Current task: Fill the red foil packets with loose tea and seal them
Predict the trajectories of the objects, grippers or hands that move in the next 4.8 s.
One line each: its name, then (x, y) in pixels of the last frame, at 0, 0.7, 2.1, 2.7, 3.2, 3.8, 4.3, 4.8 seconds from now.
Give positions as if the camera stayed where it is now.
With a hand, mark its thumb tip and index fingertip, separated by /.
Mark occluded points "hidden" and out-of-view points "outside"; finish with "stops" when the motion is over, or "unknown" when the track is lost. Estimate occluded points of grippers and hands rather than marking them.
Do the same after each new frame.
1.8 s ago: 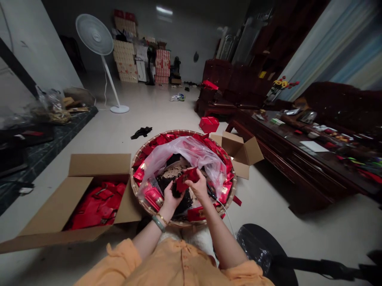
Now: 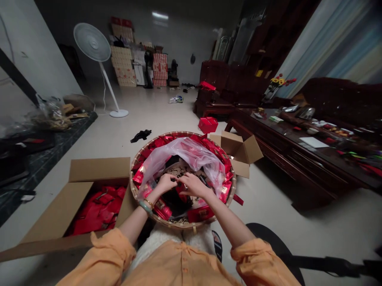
left hand: (176, 184)/(179, 181) (167, 169)/(173, 172) (167, 171)/(176, 170) (171, 169)/(170, 161) (175, 172)/(173, 159) (186, 192)/(184, 186) (187, 196)/(185, 189) (188, 197)/(184, 190)
right hand: (180, 195)/(177, 184) (178, 194)/(176, 193) (178, 194)/(178, 192) (178, 193)/(178, 191) (181, 189)/(182, 188) (179, 175)/(181, 175) (182, 180)/(182, 183) (176, 176)/(184, 177)

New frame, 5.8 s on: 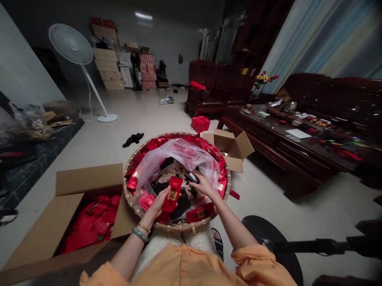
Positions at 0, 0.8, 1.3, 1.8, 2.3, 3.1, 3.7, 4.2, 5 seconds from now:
red foil packet with gold label: (173, 195) (174, 199) (174, 199) (175, 199) (174, 199) (174, 200) (171, 195) (175, 198) (185, 158)
black handheld heat sealer: (195, 180) (182, 180) (182, 180) (182, 181) (182, 180) (182, 181) (195, 180) (197, 184) (201, 192)
left hand: (172, 185)/(177, 189) (171, 185)/(181, 195) (172, 186)/(180, 196) (172, 186)/(180, 195) (171, 187)/(179, 195) (172, 187)/(180, 192) (169, 185)/(178, 189) (173, 188)/(180, 192) (156, 185)/(158, 184)
right hand: (190, 184)/(192, 176) (180, 184)/(179, 182) (181, 184)/(180, 183) (180, 185)/(180, 184) (180, 185)/(180, 184) (180, 185)/(181, 185) (190, 183)/(194, 182) (181, 178)/(180, 176) (199, 159)/(199, 158)

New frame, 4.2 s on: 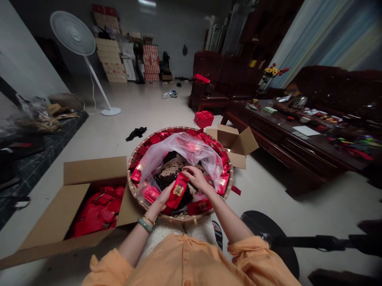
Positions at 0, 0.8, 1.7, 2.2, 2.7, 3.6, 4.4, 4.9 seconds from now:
red foil packet with gold label: (178, 191) (189, 153) hidden hidden hidden hidden hidden hidden
red foil packet with gold label: hidden (162, 205) (167, 202) (171, 198) (168, 193) (170, 195) stops
red foil packet with gold label: hidden hidden (158, 198) (160, 198) (156, 194) (149, 187) stops
black handheld heat sealer: (200, 178) (204, 187) stops
left hand: (176, 182)/(183, 186) (159, 178)/(161, 178) (160, 191)/(162, 178) (158, 190)/(161, 182) unknown
right hand: (184, 172)/(183, 171) (203, 154)/(202, 152) (166, 193)/(162, 182) (172, 184)/(171, 184) (176, 180)/(175, 176) (177, 180)/(175, 173) (178, 181)/(175, 172) (176, 180)/(177, 182)

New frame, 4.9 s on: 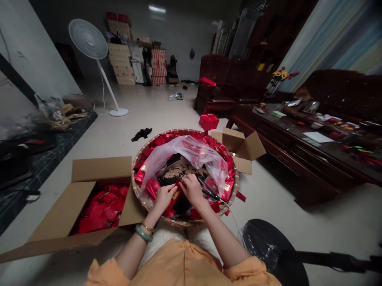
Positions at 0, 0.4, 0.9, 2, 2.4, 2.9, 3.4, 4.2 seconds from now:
red foil packet with gold label: (173, 199) (175, 190) (177, 189) (179, 196) (182, 197) (179, 204) (172, 195) (156, 187)
left hand: (176, 188)/(178, 185) (174, 188)/(175, 188) (173, 185)/(177, 188) (174, 188)/(173, 192) (178, 202)/(183, 188) (174, 209)/(180, 194) (169, 200)/(171, 188) (159, 188)/(154, 180)
right hand: (180, 183)/(180, 185) (185, 184)/(184, 185) (183, 186)/(182, 185) (185, 196)/(177, 196) (187, 191)/(178, 194) (182, 196)/(173, 200) (190, 183)/(182, 190) (165, 198)/(163, 184)

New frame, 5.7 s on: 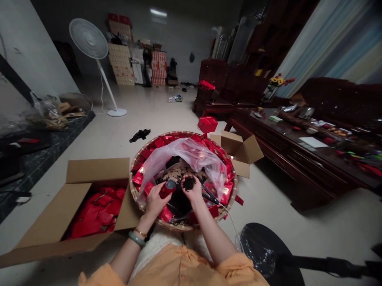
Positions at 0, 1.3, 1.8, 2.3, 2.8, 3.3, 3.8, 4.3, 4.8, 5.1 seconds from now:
red foil packet with gold label: (168, 189) (174, 185) (165, 182) (160, 182) (163, 182) (170, 184) (172, 185) (173, 186) (175, 186) (177, 188)
left hand: (169, 192)/(166, 183) (174, 187)/(172, 177) (167, 185)/(162, 176) (164, 184)/(158, 175) (165, 183)/(160, 175) (172, 186)/(167, 176) (174, 187)/(171, 176) (175, 188)/(172, 178) (179, 191)/(172, 178) (179, 197)/(178, 193)
right hand: (193, 175)/(189, 178) (196, 167)/(188, 168) (190, 182)/(184, 174) (176, 186)/(170, 181) (173, 197)/(171, 194) (183, 183)/(183, 181) (178, 179)/(176, 174) (176, 178)/(174, 177) (179, 182)/(178, 183) (182, 181)/(185, 185)

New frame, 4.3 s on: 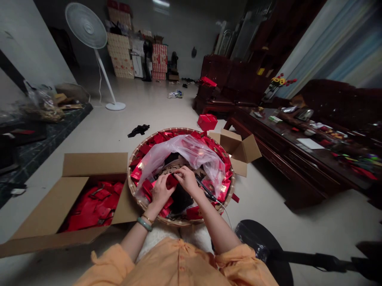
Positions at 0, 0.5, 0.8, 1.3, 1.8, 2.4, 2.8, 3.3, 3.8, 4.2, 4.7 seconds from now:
red foil packet with gold label: (171, 182) (173, 183) (175, 184) (172, 193) (172, 190) (175, 193) (180, 196) (180, 197) (178, 200) (183, 206) (181, 204)
left hand: (173, 184)/(171, 174) (177, 187)/(171, 175) (177, 193)/(176, 189) (178, 194)/(176, 189) (174, 190)/(172, 176) (176, 189)/(177, 188) (182, 191)/(185, 191) (182, 195)/(183, 195) (183, 208)/(183, 197) (186, 220)/(183, 205) (180, 218)/(181, 203)
right hand: (174, 175)/(172, 174) (178, 179)/(176, 179) (180, 177)/(183, 181) (192, 174)/(188, 174) (201, 181)/(195, 178) (198, 174)/(198, 173) (187, 183)/(185, 179) (183, 197)/(182, 191) (188, 193)/(188, 193) (195, 194)/(188, 200) (192, 207)/(186, 204)

